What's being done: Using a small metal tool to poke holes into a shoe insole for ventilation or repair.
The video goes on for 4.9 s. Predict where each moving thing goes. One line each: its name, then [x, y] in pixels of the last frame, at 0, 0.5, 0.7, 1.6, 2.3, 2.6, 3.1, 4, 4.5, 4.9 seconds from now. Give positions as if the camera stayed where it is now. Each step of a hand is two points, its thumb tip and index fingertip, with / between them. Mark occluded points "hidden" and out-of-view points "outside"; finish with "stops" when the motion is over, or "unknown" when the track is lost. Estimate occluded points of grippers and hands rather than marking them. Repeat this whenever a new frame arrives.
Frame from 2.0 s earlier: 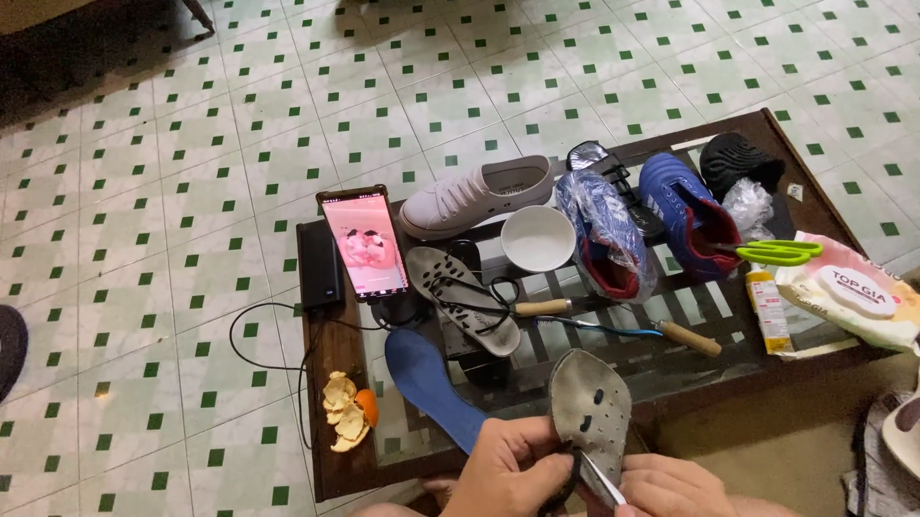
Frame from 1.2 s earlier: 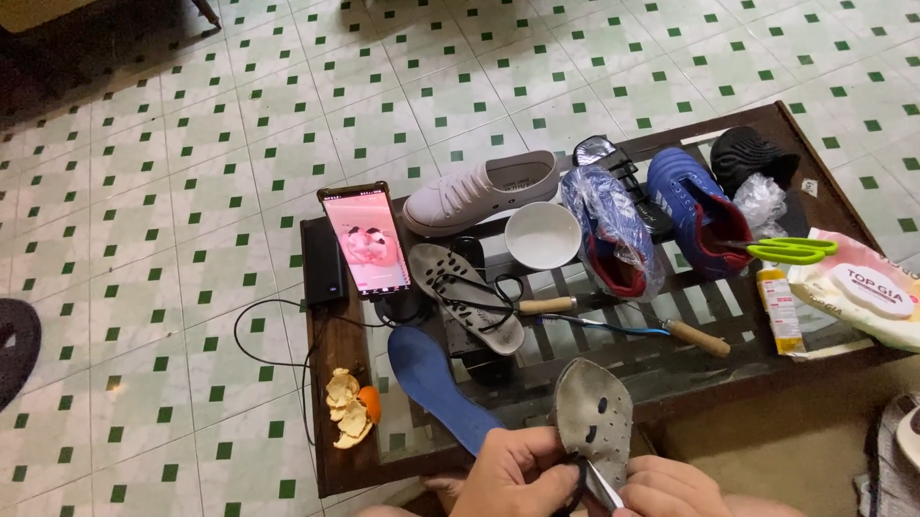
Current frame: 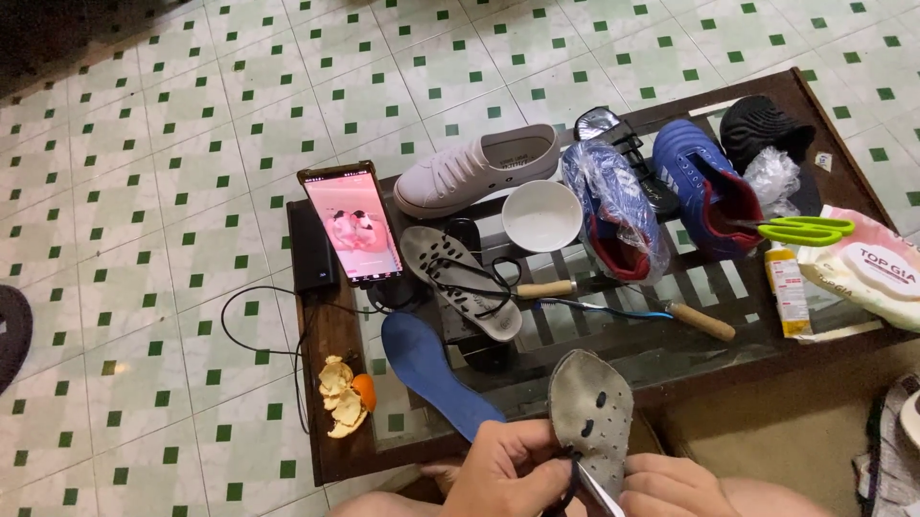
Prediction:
metal tweezers: [601, 491] [603, 490] [606, 490] [595, 481] [597, 476] [596, 475] [597, 475] [601, 467] [603, 480] [601, 468]
right hand: [621, 511]/[625, 502] [624, 510]/[625, 503] [623, 505]/[630, 508] [605, 510]/[611, 496] [606, 500]/[608, 487] [607, 498]/[610, 488] [609, 505]/[611, 492] [614, 496]/[615, 493] [616, 499]/[618, 492] [612, 490]/[612, 483]

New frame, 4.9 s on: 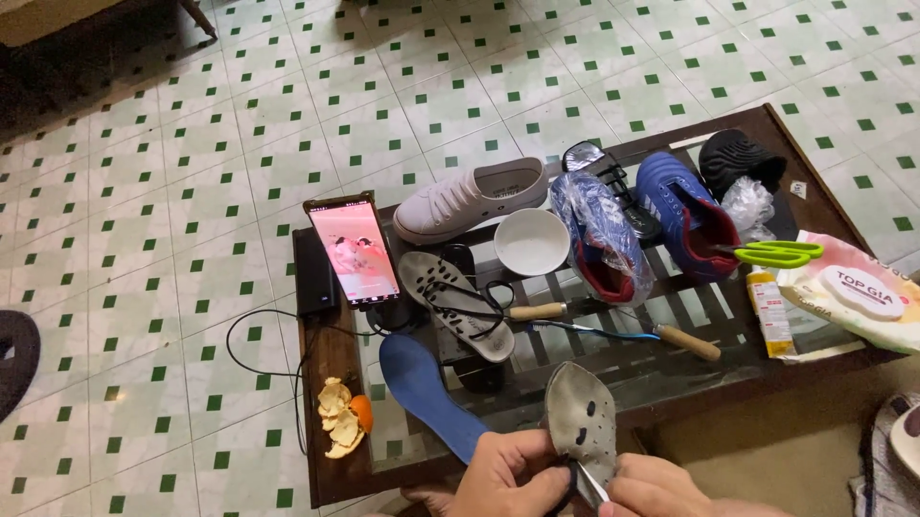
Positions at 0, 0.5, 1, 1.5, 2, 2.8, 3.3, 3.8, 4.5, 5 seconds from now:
right hand: [603, 507]/[603, 501] [609, 506]/outside [605, 510]/[611, 507] [608, 512]/outside [619, 507]/outside [610, 509]/outside [616, 507]/outside [615, 513]/outside [608, 512]/[614, 514] [612, 510]/outside

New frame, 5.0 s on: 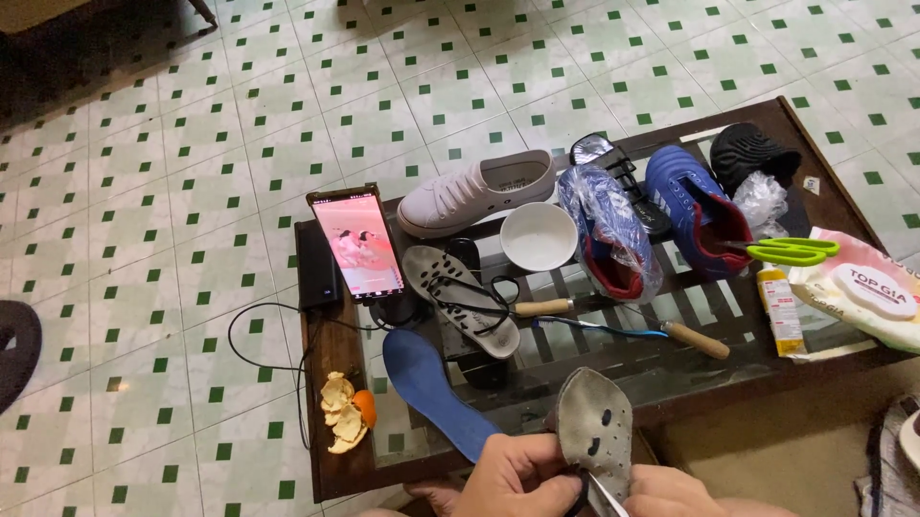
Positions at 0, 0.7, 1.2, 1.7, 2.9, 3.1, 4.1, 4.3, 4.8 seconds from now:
right hand: [622, 511]/outside [622, 511]/outside [625, 515]/outside outside/[624, 511] [617, 513]/outside [617, 516]/[620, 516] [620, 516]/outside [623, 515]/outside [616, 514]/[619, 505]

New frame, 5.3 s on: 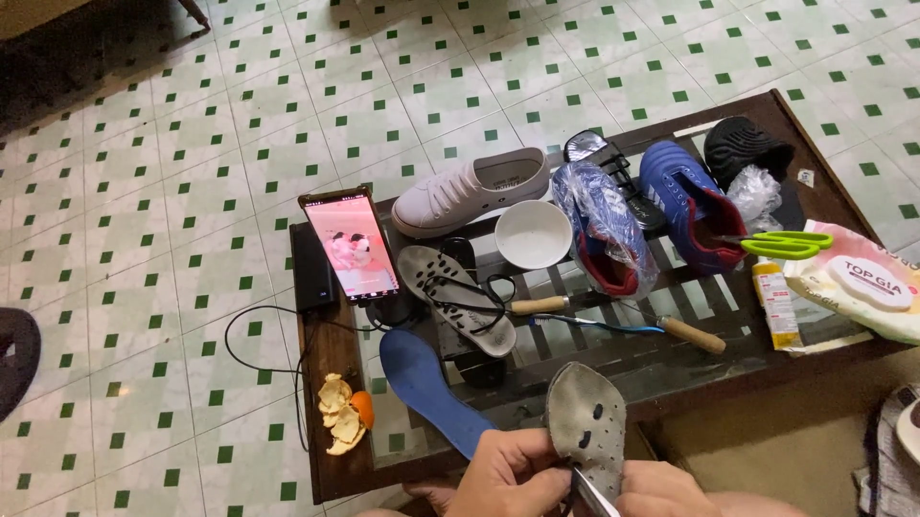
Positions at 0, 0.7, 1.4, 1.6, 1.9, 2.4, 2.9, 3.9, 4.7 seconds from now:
right hand: [616, 509]/outside outside/[605, 511] outside [611, 516]/[600, 511] [615, 515]/outside outside outside/[618, 514] outside/[621, 516] [622, 515]/outside

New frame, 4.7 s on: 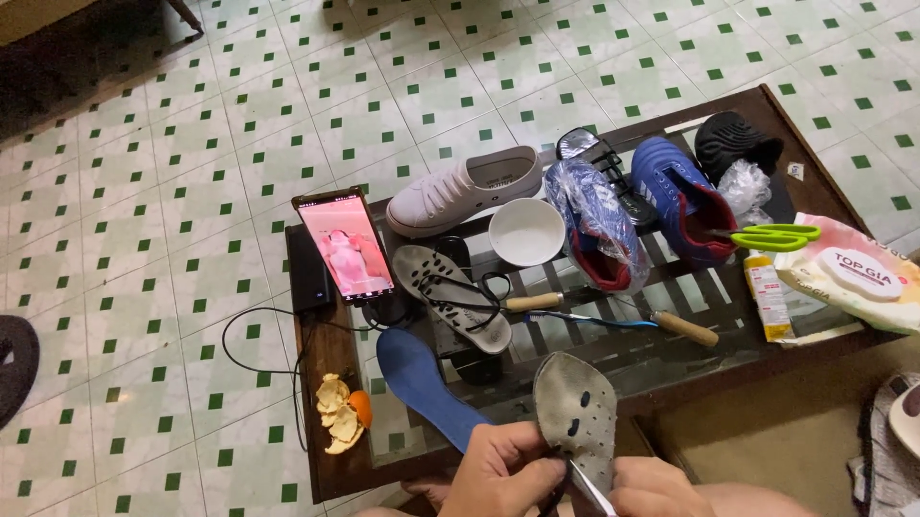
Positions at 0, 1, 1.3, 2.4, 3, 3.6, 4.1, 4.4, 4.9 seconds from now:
right hand: [608, 506]/[615, 514] [609, 511]/[606, 514] [610, 510]/[614, 506] [605, 510]/outside [611, 512]/[597, 498] [604, 512]/[602, 508] [607, 513]/outside [610, 512]/outside [604, 514]/[602, 510]

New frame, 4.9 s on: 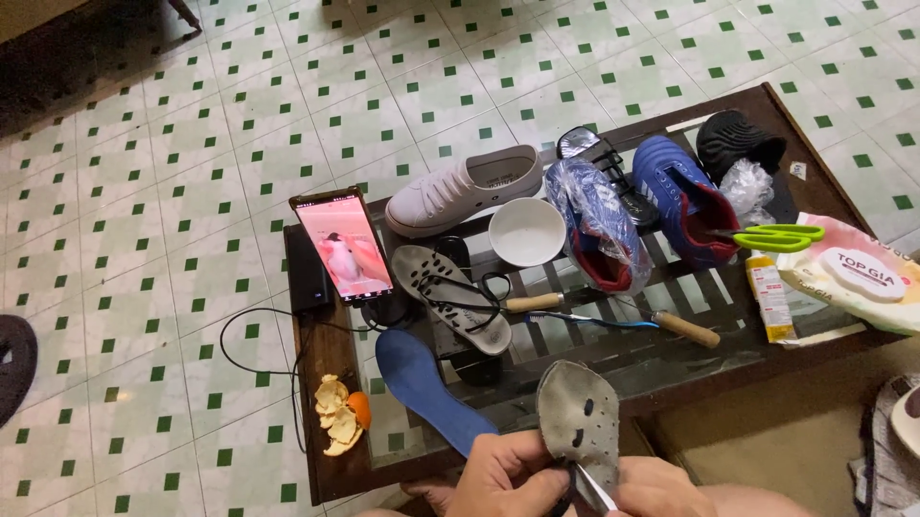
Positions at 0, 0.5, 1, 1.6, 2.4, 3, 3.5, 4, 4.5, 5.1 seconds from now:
grey perforated insole with black straps: [581, 431] [583, 432] [585, 432] [594, 436] [607, 494] [607, 493] [550, 433] [542, 405] stops
metal tweezers: [595, 488] [595, 495] [603, 494] [611, 492] outside outside outside [601, 476] [578, 455] [553, 465]
left hand: [556, 483]/[593, 451] [555, 484]/[592, 455] [555, 486]/[593, 455] [569, 489]/[606, 458] outside/[606, 512] outside/[605, 506] [518, 470]/[550, 450] [511, 446]/[541, 423] stops
right hand: [607, 515]/[604, 511] [612, 511]/outside [619, 512]/outside outside/[631, 512] outside outside outside [627, 515]/[632, 501] [600, 491]/[601, 477] [565, 489]/[575, 480]

